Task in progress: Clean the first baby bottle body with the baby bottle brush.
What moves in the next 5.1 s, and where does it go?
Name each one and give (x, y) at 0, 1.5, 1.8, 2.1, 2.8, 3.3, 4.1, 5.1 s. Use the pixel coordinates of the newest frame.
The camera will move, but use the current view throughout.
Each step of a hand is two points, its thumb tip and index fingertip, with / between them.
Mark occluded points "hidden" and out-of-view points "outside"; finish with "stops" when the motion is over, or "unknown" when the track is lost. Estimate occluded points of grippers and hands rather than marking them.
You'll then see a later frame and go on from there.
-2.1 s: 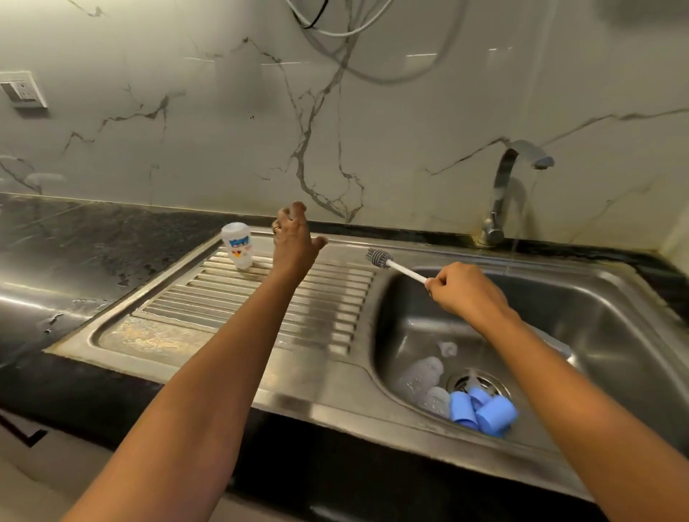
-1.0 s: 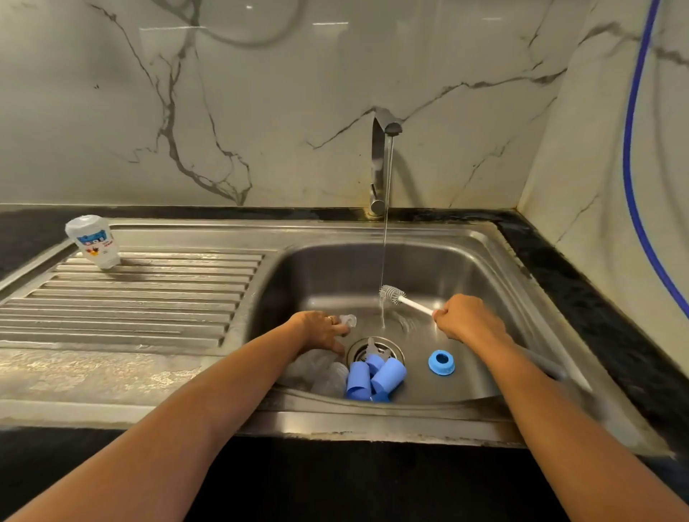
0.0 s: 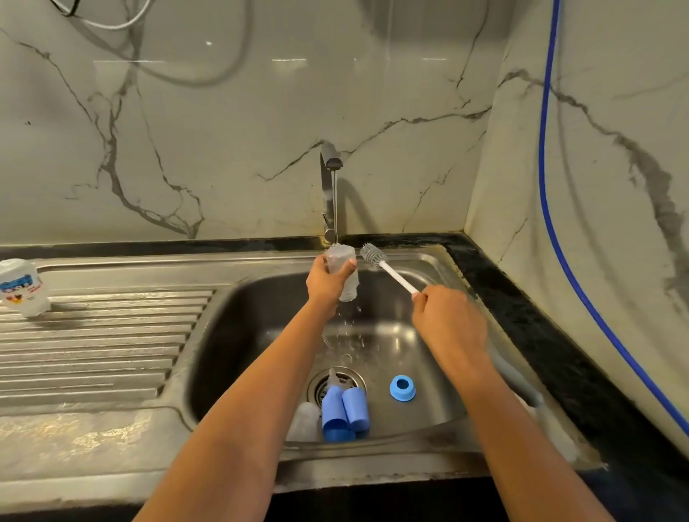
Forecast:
bottle brush with white shaft and grey handle: (405, 284) (375, 317) (372, 330) (372, 311) (366, 318) (369, 324) (376, 306) (365, 315)
plain clear baby bottle body: (343, 271) (324, 310) (302, 319) (323, 320) (305, 311) (306, 315) (320, 306) (307, 305)
left hand: (355, 260)/(337, 259) (339, 322)/(318, 293) (325, 322)/(297, 307) (341, 311)/(317, 296) (297, 293)/(300, 303) (282, 287)/(304, 301) (319, 280)/(318, 286) (302, 279)/(318, 287)
right hand: (422, 286)/(427, 297) (394, 322)/(394, 343) (394, 333)/(402, 355) (387, 317)/(388, 340) (384, 325)/(382, 343) (385, 331)/(379, 349) (391, 314)/(383, 329) (379, 321)/(374, 344)

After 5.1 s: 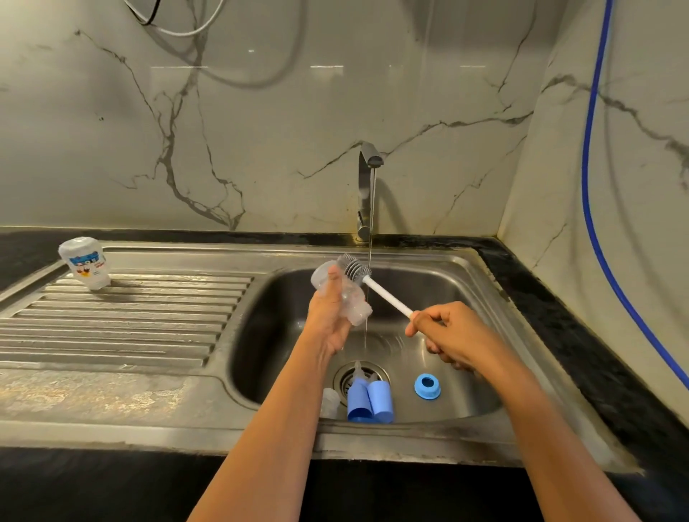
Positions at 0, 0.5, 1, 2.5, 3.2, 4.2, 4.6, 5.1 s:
bottle brush with white shaft and grey handle: (398, 306) (401, 310) (405, 307) (397, 308) (396, 311) (398, 309) (392, 317) (393, 319)
plain clear baby bottle body: (343, 293) (334, 288) (345, 286) (326, 283) (321, 286) (329, 282) (313, 282) (316, 286)
left hand: (338, 269)/(352, 279) (336, 268)/(336, 274) (349, 273)/(344, 273) (344, 274)/(329, 276) (343, 280)/(321, 285) (355, 282)/(338, 280) (341, 278)/(317, 277) (340, 275)/(330, 279)
right hand: (412, 313)/(406, 334) (416, 317)/(409, 339) (420, 314)/(415, 336) (411, 315)/(407, 338) (412, 319)/(410, 342) (414, 317)/(413, 341) (411, 323)/(408, 345) (411, 326)/(411, 348)

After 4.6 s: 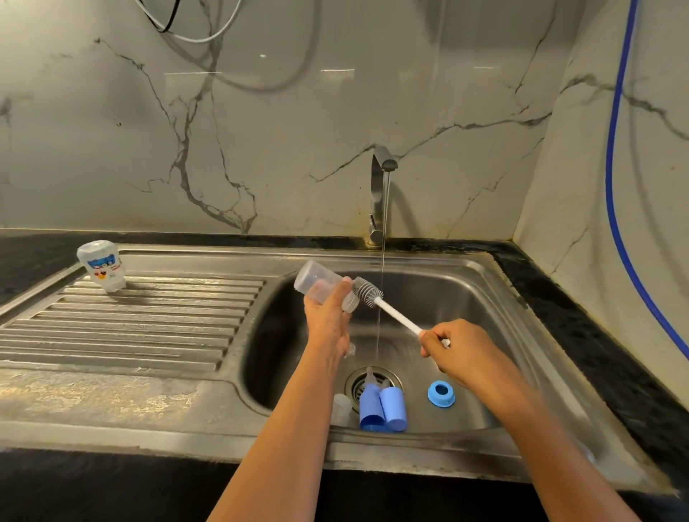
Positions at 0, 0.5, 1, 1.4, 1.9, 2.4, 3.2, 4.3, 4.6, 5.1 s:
bottle brush with white shaft and grey handle: (407, 323) (408, 325) (400, 336) (407, 320) (412, 319) (404, 329) (418, 329) (451, 330) (451, 332) (450, 325)
plain clear baby bottle body: (325, 286) (329, 291) (314, 295) (325, 290) (332, 292) (319, 297) (344, 292) (372, 260) (372, 283) (382, 256)
left hand: (354, 283)/(329, 281) (354, 280)/(343, 283) (340, 284)/(324, 289) (349, 281)/(329, 286) (355, 282)/(337, 287) (346, 286)/(330, 290) (365, 292)/(347, 290) (368, 249)/(362, 260) (372, 276)/(374, 298) (378, 244)/(392, 258)
right hand: (426, 330)/(423, 352) (427, 332)/(427, 355) (418, 337)/(425, 361) (425, 329)/(423, 352) (430, 328)/(429, 350) (421, 335)/(424, 360) (436, 337)/(436, 361) (467, 333)/(473, 348) (468, 335)/(474, 346) (468, 328)/(473, 343)

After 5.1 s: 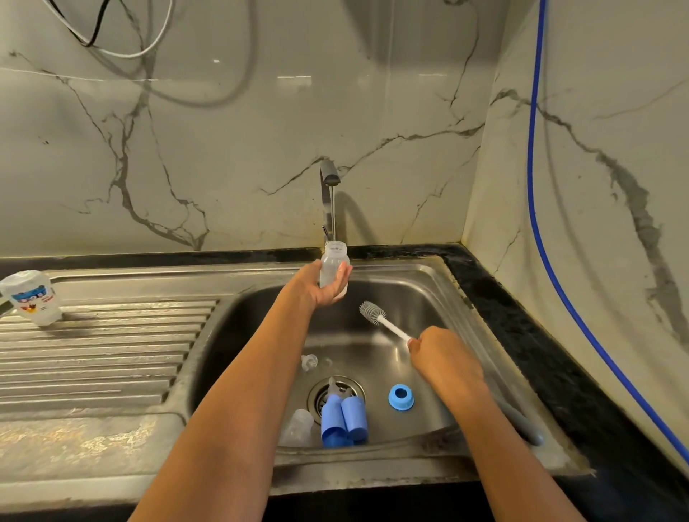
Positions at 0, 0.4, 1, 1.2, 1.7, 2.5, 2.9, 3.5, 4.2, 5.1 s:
bottle brush with white shaft and grey handle: (399, 333) (395, 310) (387, 332) (375, 338) (367, 349) (369, 341) (369, 338) (360, 348) (365, 340) (358, 338)
plain clear baby bottle body: (334, 268) (324, 280) (344, 320) (335, 310) (327, 327) (326, 322) (326, 319) (324, 321) (326, 323) (321, 321)
left hand: (329, 256)/(344, 269) (322, 268)/(323, 280) (351, 314)/(332, 305) (337, 304)/(318, 295) (328, 323)/(312, 312) (327, 317)/(313, 306) (326, 316)/(311, 305) (325, 316)/(309, 304) (327, 316)/(312, 306) (320, 313)/(306, 306)
right hand: (415, 334)/(421, 348) (413, 312)/(415, 332) (401, 327)/(401, 341) (388, 335)/(391, 349) (385, 343)/(392, 363) (383, 337)/(387, 355) (385, 335)/(394, 361) (376, 344)/(380, 360) (380, 338)/(382, 359) (372, 334)/(382, 355)

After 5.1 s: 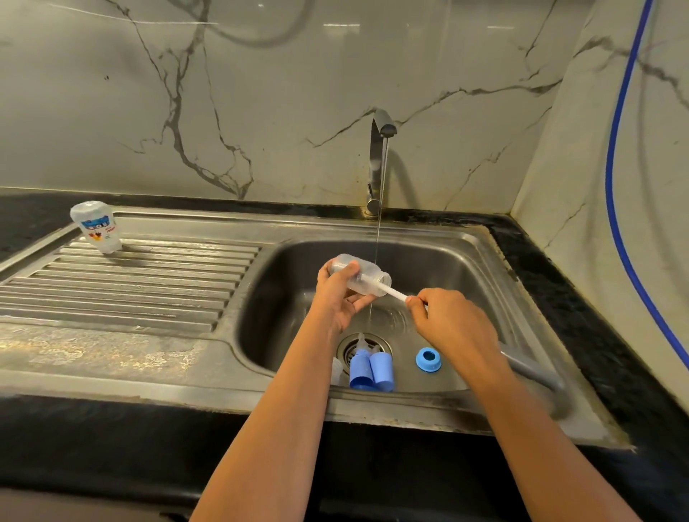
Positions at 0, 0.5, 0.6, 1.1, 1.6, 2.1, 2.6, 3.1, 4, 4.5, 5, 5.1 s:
bottle brush with white shaft and grey handle: (398, 295) (403, 309) (408, 302) (434, 291) (402, 297) (403, 300) (405, 295) (412, 303) (402, 304) (436, 302) (402, 302) (394, 305)
plain clear baby bottle body: (361, 276) (355, 281) (354, 280) (341, 284) (360, 287) (365, 284) (365, 276) (361, 284) (358, 283) (353, 288) (365, 281) (364, 279)
left hand: (362, 267)/(347, 260) (355, 273)/(341, 265) (355, 273)/(342, 268) (344, 269)/(330, 274) (365, 275)/(347, 270) (368, 276)/(352, 267) (367, 270)/(352, 262) (359, 274)/(350, 269) (358, 276)/(345, 272) (356, 274)/(339, 272) (365, 272)/(350, 264) (365, 272)/(352, 263)
right hand: (413, 292)/(421, 313) (417, 309)/(427, 334) (421, 301)/(433, 324) (449, 289)/(448, 278) (414, 292)/(421, 305) (419, 300)/(421, 319) (422, 295)/(423, 317) (424, 301)/(440, 322) (416, 304)/(429, 324) (454, 300)/(453, 300) (413, 303)/(421, 315) (408, 304)/(416, 318)

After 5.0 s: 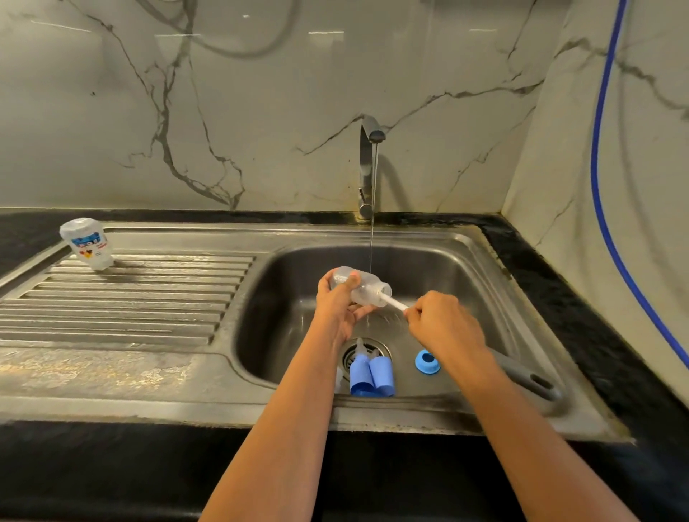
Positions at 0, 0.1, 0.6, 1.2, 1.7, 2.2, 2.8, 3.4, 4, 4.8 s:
bottle brush with white shaft and grey handle: (398, 306) (391, 309) (391, 313) (385, 303) (420, 278) (446, 289) (437, 295) (435, 301) (438, 308) (434, 317)
plain clear baby bottle body: (361, 286) (360, 285) (359, 283) (340, 277) (321, 268) (351, 222) (378, 219) (370, 231) (370, 242) (365, 246)
left hand: (360, 278)/(345, 270) (360, 277)/(347, 269) (360, 276)/(344, 264) (341, 270)/(324, 261) (325, 257)/(298, 251) (359, 234)/(355, 203) (378, 210)/(362, 218) (364, 227)/(375, 243) (367, 228)/(374, 247) (367, 234)/(344, 234)
right hand: (410, 307)/(418, 318) (404, 308)/(413, 321) (403, 315)/(407, 336) (399, 306)/(402, 330) (435, 270)/(432, 270) (465, 287)/(466, 284) (456, 296)/(460, 298) (457, 301)/(459, 302) (459, 308)/(461, 306) (456, 319)/(458, 318)

